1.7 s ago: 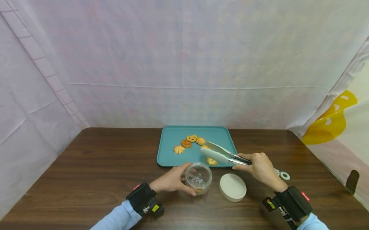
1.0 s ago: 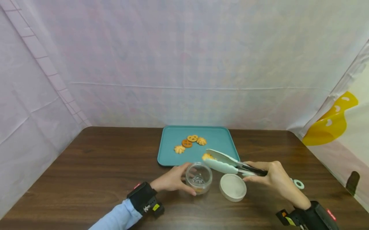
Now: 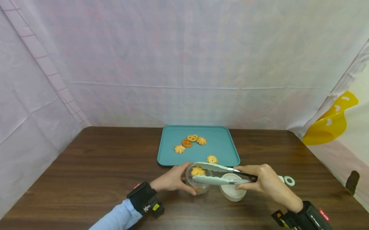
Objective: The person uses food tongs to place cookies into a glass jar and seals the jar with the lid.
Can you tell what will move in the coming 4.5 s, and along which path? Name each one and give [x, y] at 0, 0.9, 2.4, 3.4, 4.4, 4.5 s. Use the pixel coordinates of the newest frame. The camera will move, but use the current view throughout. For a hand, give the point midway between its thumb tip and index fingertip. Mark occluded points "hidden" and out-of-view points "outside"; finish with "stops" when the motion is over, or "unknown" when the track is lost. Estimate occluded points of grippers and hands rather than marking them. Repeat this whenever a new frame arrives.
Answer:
metal tongs with mint tips: [233, 176] [233, 177] [240, 163] stops
chocolate-chip swirl cookie: [212, 160] [212, 160] [212, 160] [211, 155] [213, 152] [213, 152]
right hand: [233, 177] [233, 177] [239, 164] stops

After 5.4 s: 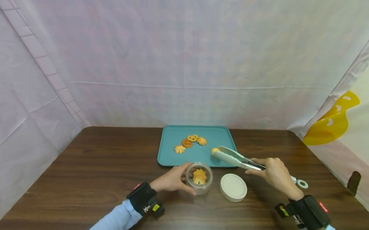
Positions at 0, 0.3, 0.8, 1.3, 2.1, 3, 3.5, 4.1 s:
metal tongs with mint tips: [246, 164] [246, 164] [244, 168] [239, 174] [236, 176] [235, 177] [236, 176] [235, 154]
chocolate-chip swirl cookie: [216, 151] [214, 151] [207, 158] [201, 166] [197, 171] [198, 181] stops
right hand: [246, 166] [248, 166] [246, 171] [241, 176] [235, 177] [235, 178] [236, 176] [235, 156]

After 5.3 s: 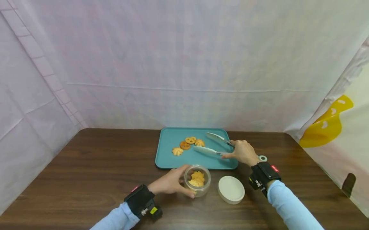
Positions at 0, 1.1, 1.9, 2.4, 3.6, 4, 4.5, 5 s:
metal tongs with mint tips: [225, 148] [220, 147] [224, 150] [230, 154] [237, 167] [235, 171] [232, 177] [229, 179]
golden swirl cookie: [199, 142] [200, 140] [201, 142] [205, 145] [205, 157] [203, 163] [198, 171] [197, 173]
right hand: [223, 149] [219, 148] [222, 151] [229, 156] [237, 170] [236, 174] [233, 178] [230, 180]

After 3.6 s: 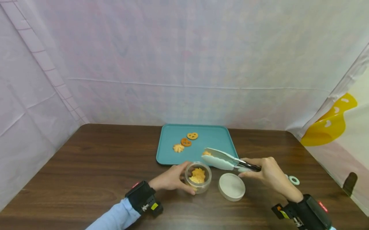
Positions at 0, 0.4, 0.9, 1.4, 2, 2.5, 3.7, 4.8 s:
metal tongs with mint tips: [238, 164] [236, 169] [233, 175] [231, 176] [230, 176] hidden [227, 157] [222, 138]
golden swirl cookie: [207, 154] [204, 160] [200, 167] [198, 170] [201, 171] hidden [202, 177] [202, 177]
right hand: [239, 167] [237, 171] [234, 175] [232, 177] [230, 177] unknown

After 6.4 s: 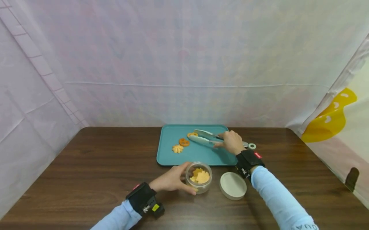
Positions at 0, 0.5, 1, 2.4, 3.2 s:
metal tongs with mint tips: [216, 140] [218, 141] [225, 144] [237, 160] [236, 172]
yellow smiley-face cookie: [193, 135] [195, 136] [199, 138] [203, 150] [198, 166]
right hand: [214, 141] [217, 142] [224, 146] [238, 161] [238, 172]

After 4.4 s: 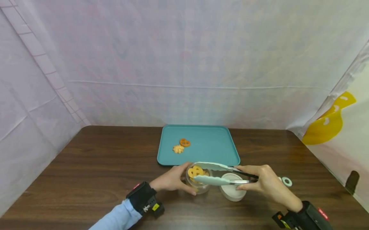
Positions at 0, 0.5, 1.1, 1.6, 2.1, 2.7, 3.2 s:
metal tongs with mint tips: [233, 176] [233, 176] [232, 177] [232, 177] [230, 164] [220, 149] [217, 146]
right hand: [234, 177] [233, 177] [233, 178] [233, 178] [230, 166] [220, 150] [215, 147]

